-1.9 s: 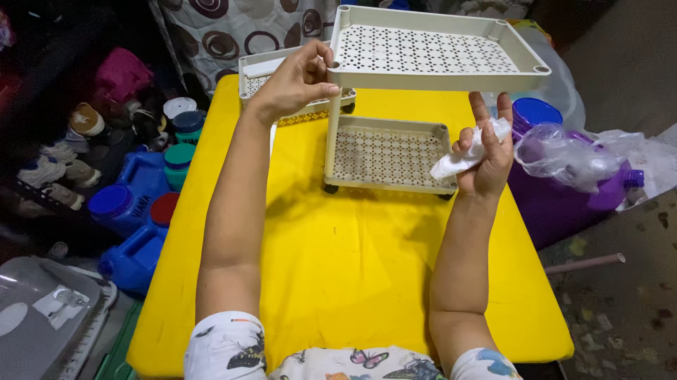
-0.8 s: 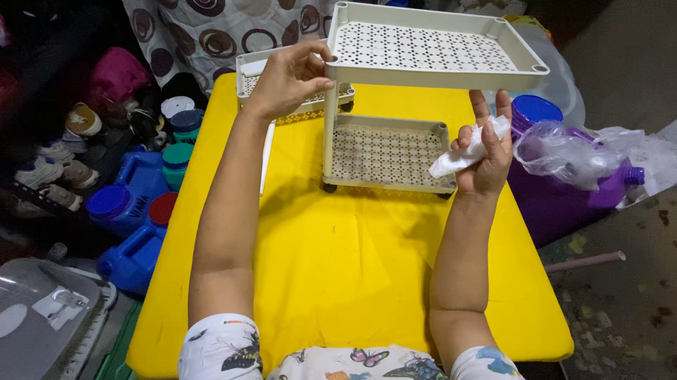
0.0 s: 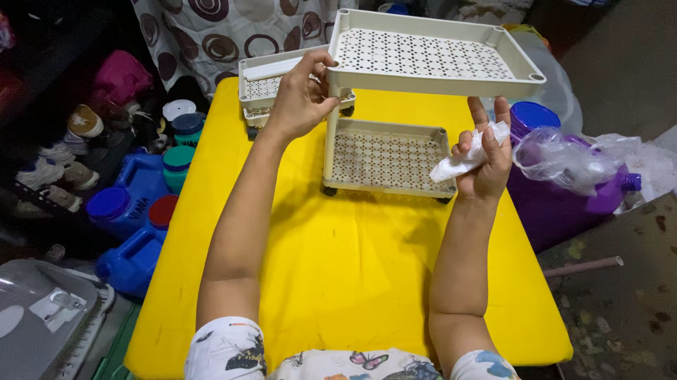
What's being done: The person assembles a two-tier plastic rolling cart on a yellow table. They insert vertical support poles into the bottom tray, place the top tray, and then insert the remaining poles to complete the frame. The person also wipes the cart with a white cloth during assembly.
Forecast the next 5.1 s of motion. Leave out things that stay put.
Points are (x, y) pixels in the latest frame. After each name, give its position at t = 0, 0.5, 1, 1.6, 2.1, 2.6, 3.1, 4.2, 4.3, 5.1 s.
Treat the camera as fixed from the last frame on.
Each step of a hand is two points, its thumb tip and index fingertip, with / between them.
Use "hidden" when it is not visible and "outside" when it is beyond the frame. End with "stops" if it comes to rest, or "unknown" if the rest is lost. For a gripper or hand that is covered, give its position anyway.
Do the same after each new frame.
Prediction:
beige two-tier rolling cart: (417, 94) (416, 94) (416, 95) (415, 97) (422, 107) (424, 111) (417, 118) (438, 102) (432, 103) (430, 105)
white cloth: (471, 154) (472, 153) (473, 153) (477, 150) (497, 154) (511, 172) (503, 171) (461, 146) (447, 146) (441, 148)
white support pole: (272, 154) (272, 154) (272, 154) (272, 154) (272, 154) (272, 154) (268, 152) (322, 116) (331, 120) (362, 136)
left hand: (335, 101)/(331, 64) (339, 96)/(331, 66) (337, 96)/(333, 68) (338, 151)/(324, 118) (337, 151)/(332, 120) (333, 135)/(318, 110) (272, 168)/(268, 158) (343, 153)/(336, 136) (353, 156)/(346, 141) (370, 175)/(368, 156)
right hand: (488, 131)/(503, 97) (491, 131)/(504, 98) (490, 130)/(504, 98) (488, 124)/(511, 102) (507, 129)/(553, 111) (500, 155)/(530, 130) (481, 165)/(502, 127) (441, 140)/(463, 107) (429, 144)/(452, 106) (420, 145)/(447, 103)

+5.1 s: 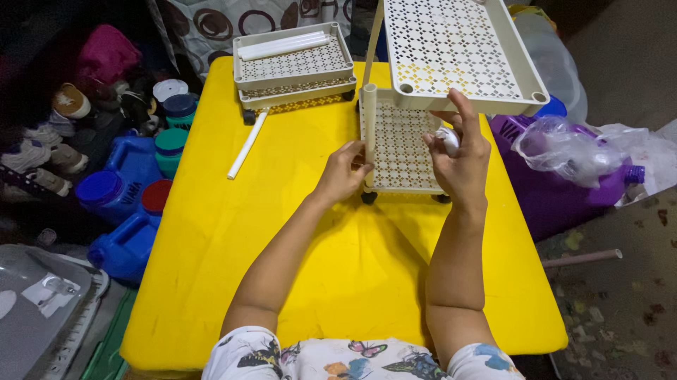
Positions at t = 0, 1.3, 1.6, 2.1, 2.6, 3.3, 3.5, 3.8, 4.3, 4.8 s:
beige two-tier rolling cart: (436, 93) (441, 90) (433, 87) (433, 90) (417, 85) (410, 81) (422, 83) (434, 86) (445, 87) (450, 90)
white cloth: (446, 139) (447, 141) (452, 138) (456, 136) (446, 138) (463, 135) (453, 142) (431, 149) (418, 152) (385, 157)
white support pole: (369, 135) (389, 133) (379, 128) (378, 130) (358, 113) (349, 105) (348, 94) (347, 85) (352, 81) (355, 80)
left hand: (372, 166)/(369, 145) (377, 170)/(377, 149) (369, 164)/(369, 144) (368, 165)/(370, 143) (347, 147)/(351, 132) (347, 137)/(351, 129) (346, 129)/(348, 117) (343, 121)/(343, 110) (323, 100)/(334, 97) (325, 103)/(326, 98)
right hand: (424, 135)/(455, 91) (426, 136)/(463, 89) (431, 134)/(473, 87) (438, 133)/(478, 87) (429, 136)/(468, 87) (443, 127)/(474, 93) (431, 135)/(459, 100) (406, 146)/(434, 104) (393, 152)/(424, 95) (377, 159)/(369, 151)

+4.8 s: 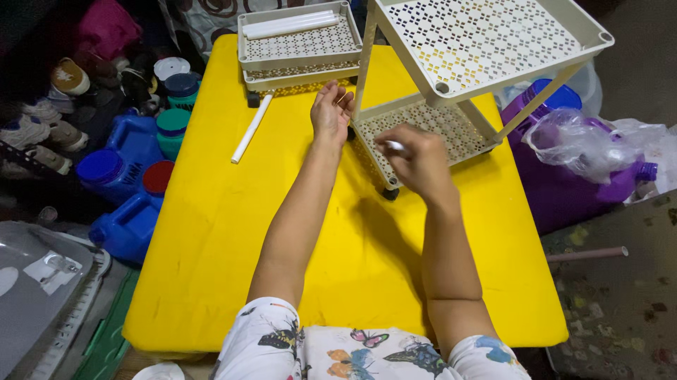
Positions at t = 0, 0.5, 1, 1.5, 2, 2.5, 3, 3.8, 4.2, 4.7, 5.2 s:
beige two-tier rolling cart: (465, 78) (465, 78) (465, 78) (463, 80) (458, 77) (451, 72) (449, 74) stops
white cloth: (395, 146) (378, 142) (424, 122) (498, 119) (496, 120) (456, 124) (449, 125) (457, 127) stops
white support pole: (365, 65) (365, 65) (365, 65) (366, 64) (361, 60) (354, 48) (351, 43) (351, 55) stops
white support pole: (252, 129) (252, 129) (252, 129) (256, 124) (300, 108) (339, 86) (352, 111) (362, 115) (369, 118) stops
left hand: (333, 88)/(334, 82) (346, 80)/(353, 80) (329, 79)/(329, 76) (256, 134)/(252, 130) (293, 135)/(298, 126) (351, 127)/(352, 114) (352, 146)/(357, 135) (356, 150)/(360, 138) (358, 153)/(361, 144) stops
right hand: (386, 147)/(378, 139) (352, 153)/(367, 150) (412, 126)/(409, 115) (479, 108)/(493, 101) (475, 112)/(518, 77) (436, 122)/(472, 76) (429, 123)/(464, 74) (436, 127)/(479, 73) (435, 127)/(482, 73) (435, 125)/(475, 74) (438, 114)/(482, 79)

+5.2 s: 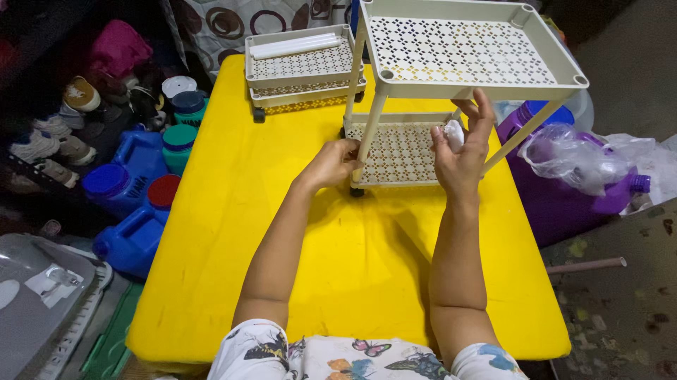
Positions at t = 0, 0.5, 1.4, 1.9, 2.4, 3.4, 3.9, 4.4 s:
beige two-tier rolling cart: (449, 91) (447, 92) (427, 95) (426, 96) (426, 96) (435, 100) (428, 91) (431, 92)
white cloth: (453, 135) (452, 133) (449, 137) (427, 145) (397, 168) (426, 109) (524, 109) (457, 101)
white support pole: (354, 72) (355, 73) hidden hidden hidden hidden (337, 73) (340, 72)
white support pole: (369, 132) (369, 132) (342, 129) (342, 123) (342, 123) (349, 132) (346, 130) (355, 131)
left hand: (359, 165)/(362, 155) (359, 165)/(363, 155) (340, 159)/(338, 145) (387, 169)/(383, 150) (381, 153)/(378, 146) (348, 142)/(340, 96) (347, 142)/(340, 96) (356, 148)/(345, 102)
right hand: (435, 125)/(476, 93) (436, 126)/(493, 84) (451, 149)/(444, 127) (448, 155)/(437, 108) (401, 175)/(409, 139) (438, 137)/(429, 102) (520, 128)/(535, 96) (455, 143)/(457, 108)

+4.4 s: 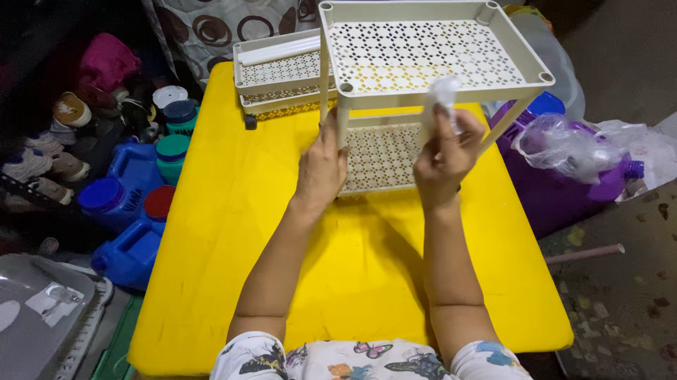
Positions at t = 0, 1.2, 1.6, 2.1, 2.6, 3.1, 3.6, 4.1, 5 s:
white cloth: (440, 99) (516, 104) (487, 99) (388, 107) (453, 94) (441, 102) (403, 99) (491, 96) (409, 104)
white support pole: (342, 134) (327, 130) (329, 131) (331, 132) stops
left hand: (345, 150)/(330, 106) (333, 139)/(319, 96) (335, 140)/(320, 98) (336, 141)/(323, 96) (336, 141)/(323, 97) (337, 141)/(324, 97) (334, 143)/(324, 98) (339, 140)/(328, 95) (338, 146)/(329, 100)
right hand: (441, 141)/(440, 106) (502, 129)/(520, 96) (469, 130)/(481, 94) (396, 144)/(387, 112) (451, 121)/(452, 95) (441, 134)/(442, 104) (410, 130)/(405, 96) (485, 127)/(494, 94) (414, 134)/(411, 102)

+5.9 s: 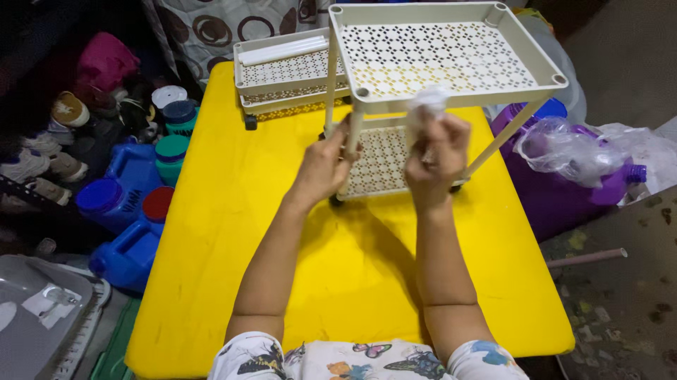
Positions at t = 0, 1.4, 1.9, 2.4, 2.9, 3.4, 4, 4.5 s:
beige two-tier rolling cart: (425, 94) (410, 91) (409, 90) (427, 87) (422, 90) (408, 95) (415, 91) (417, 91)
white cloth: (425, 107) (479, 100) (479, 98) (414, 101) (492, 102) (522, 111) (516, 110) (499, 105)
white support pole: (351, 142) (326, 127) (326, 128) (353, 135) (347, 134) (323, 134) (331, 130) (335, 131)
left hand: (353, 153)/(352, 109) (330, 137)/(320, 97) (331, 136)/(320, 100) (357, 149)/(347, 114) (351, 145)/(342, 112) (333, 142)/(321, 107) (339, 140)/(327, 105) (341, 143)/(330, 108)
right hand: (428, 142)/(427, 109) (473, 132)/(478, 104) (475, 130)/(479, 100) (419, 134)/(415, 104) (488, 126)/(499, 91) (521, 126)/(540, 97) (513, 123)/(540, 96) (496, 124)/(513, 98)

